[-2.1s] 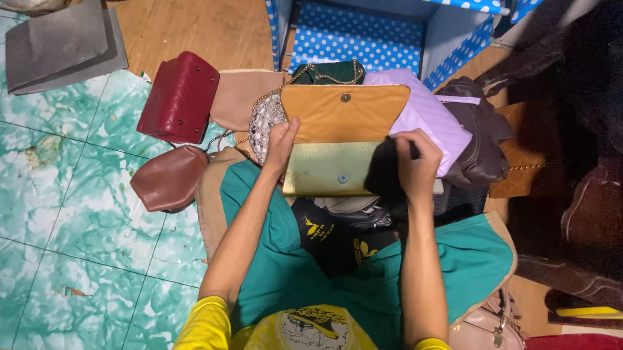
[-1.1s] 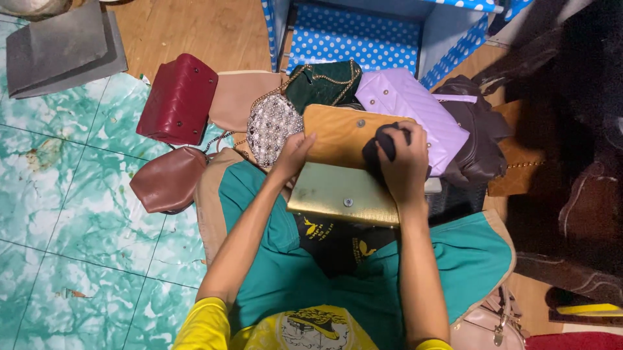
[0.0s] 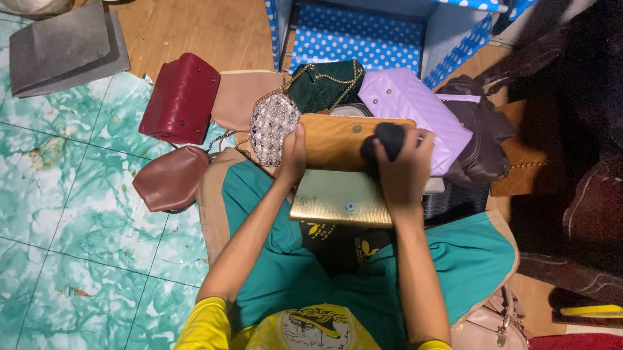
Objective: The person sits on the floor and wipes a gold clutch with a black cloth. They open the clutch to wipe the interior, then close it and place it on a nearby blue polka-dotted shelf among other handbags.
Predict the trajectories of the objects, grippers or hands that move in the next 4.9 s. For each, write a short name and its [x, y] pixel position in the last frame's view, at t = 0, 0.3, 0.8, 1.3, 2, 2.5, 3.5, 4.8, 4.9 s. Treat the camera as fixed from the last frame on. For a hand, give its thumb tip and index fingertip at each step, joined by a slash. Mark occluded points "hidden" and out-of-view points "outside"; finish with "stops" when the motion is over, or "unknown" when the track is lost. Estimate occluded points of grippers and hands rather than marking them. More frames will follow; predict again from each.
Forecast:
gold clutch with tan lining: [350, 171] [347, 182] stops
black cloth: [385, 144] [369, 153] [367, 154] [362, 157] [361, 150] [386, 174] [390, 172] [387, 156] [395, 152]
left hand: [302, 123]/[323, 133] [306, 131]/[321, 140] [313, 131]/[318, 144] [309, 131]/[322, 151] [305, 131]/[318, 151] [303, 130]/[315, 148] [305, 131]/[313, 152] stops
right hand: [373, 147]/[395, 130] [364, 157]/[373, 133] [348, 153]/[346, 137] [345, 144]/[342, 141] [349, 147]/[356, 136] [339, 170]/[350, 160] [354, 161]/[356, 154] [378, 151]/[381, 143] [393, 146]/[400, 138]

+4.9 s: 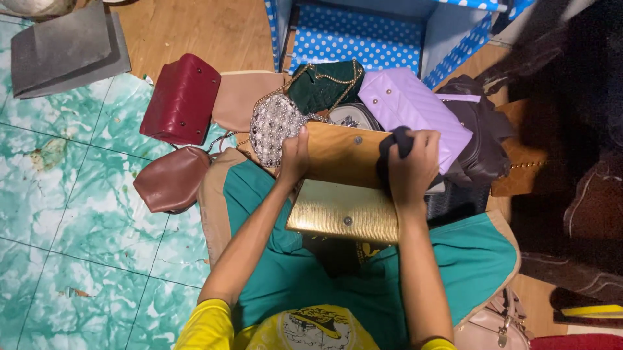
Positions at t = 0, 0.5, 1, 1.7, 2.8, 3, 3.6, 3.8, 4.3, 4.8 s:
black cloth: [394, 151] [377, 166] [380, 163] [387, 168] [393, 158] [387, 161] [386, 157] [374, 154] [384, 146] [376, 164]
right hand: [392, 145]/[399, 137] [355, 162]/[355, 146] [361, 160]/[365, 146] [352, 159]/[353, 153] [383, 157]/[392, 152] [371, 161]/[379, 156] [363, 149]/[366, 143] [368, 146]/[368, 139] [383, 144]/[388, 136] [329, 145]/[326, 144]

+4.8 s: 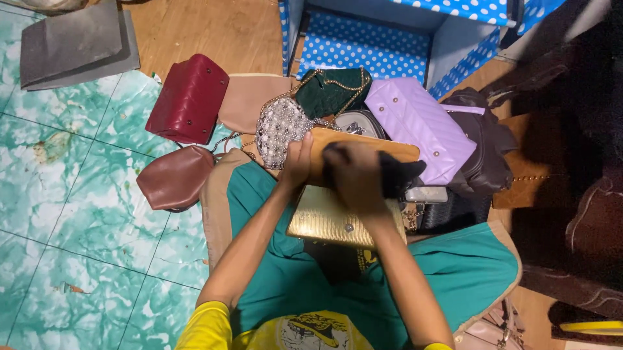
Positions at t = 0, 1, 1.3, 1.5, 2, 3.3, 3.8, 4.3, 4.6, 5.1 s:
gold clutch with tan lining: [351, 189] [352, 189] [352, 188] [351, 188] [352, 187] [340, 156] [347, 150] [340, 132] [339, 132] [355, 141]
black cloth: [383, 171] [376, 173] [377, 171] [373, 168] [386, 161] [380, 162] [403, 145] [403, 148] [401, 149] [421, 150]
left hand: [311, 133]/[319, 155] [305, 138]/[311, 160] [308, 135]/[309, 162] [309, 133]/[311, 160] [306, 136]/[310, 162] [274, 125]/[289, 145] [296, 121]/[310, 117] [273, 103]/[284, 119] [274, 97]/[285, 114] [304, 109]/[319, 108]
right hand: [336, 151]/[333, 149] [327, 152]/[319, 145] [344, 145]/[338, 140] [339, 145]/[341, 141] [386, 155]/[393, 147] [375, 161]/[382, 145] [415, 142]/[419, 134] [389, 146]/[395, 134] [379, 153]/[385, 141] [400, 142]/[407, 139]

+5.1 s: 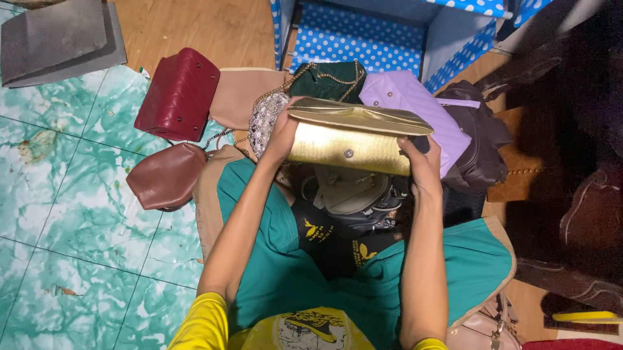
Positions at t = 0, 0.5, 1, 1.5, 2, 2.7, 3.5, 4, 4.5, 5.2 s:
gold clutch with tan lining: [352, 136] [351, 133] [347, 107] [352, 119] stops
black cloth: [419, 145] [416, 139] [411, 141] [341, 153] [353, 151] [351, 156] [370, 152] [354, 161] [370, 147] [363, 146]
left hand: [300, 103]/[315, 103] [293, 106]/[300, 125] [289, 98]/[297, 117] [294, 106]/[299, 127] [296, 110]/[299, 132] stops
right hand: [398, 137]/[405, 134] [404, 124]/[400, 143] [437, 141]/[447, 109] [348, 146]/[349, 128] [354, 145]/[363, 117] [328, 147]/[317, 139] [320, 148]/[326, 143] [340, 155]/[336, 135] [368, 147]/[373, 120] [346, 148]/[346, 125]

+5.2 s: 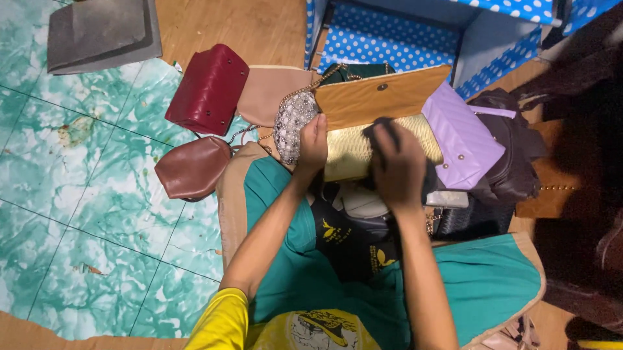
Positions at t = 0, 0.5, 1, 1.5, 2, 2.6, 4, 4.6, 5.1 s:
black cloth: [389, 151] [395, 150] [389, 178] [386, 182] [392, 157] [392, 172] [394, 166] [400, 167] [399, 175]
right hand: [371, 151]/[374, 128] [384, 152]/[381, 136] [360, 167]/[354, 157] [349, 170]/[338, 163] [371, 152]/[365, 139] [362, 150]/[351, 139] [372, 154]/[365, 141] [378, 153]/[375, 137] [381, 160]/[374, 146]

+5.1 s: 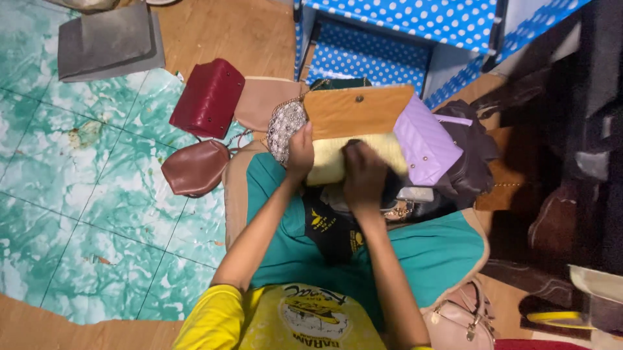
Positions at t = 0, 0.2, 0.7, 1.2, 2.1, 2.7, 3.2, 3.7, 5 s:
gold clutch with tan lining: [355, 135] [354, 147] [359, 144] stops
black cloth: [370, 170] [386, 163] [378, 180] [352, 178] [365, 170] [359, 173] [348, 177] [377, 164] [370, 176]
right hand: [356, 159]/[350, 147] [373, 167]/[378, 148] [355, 171]/[354, 150] [336, 176]/[333, 154] [356, 164]/[357, 146] [351, 180]/[351, 158] [340, 184]/[336, 167] [372, 165]/[375, 150] [358, 173]/[360, 153]

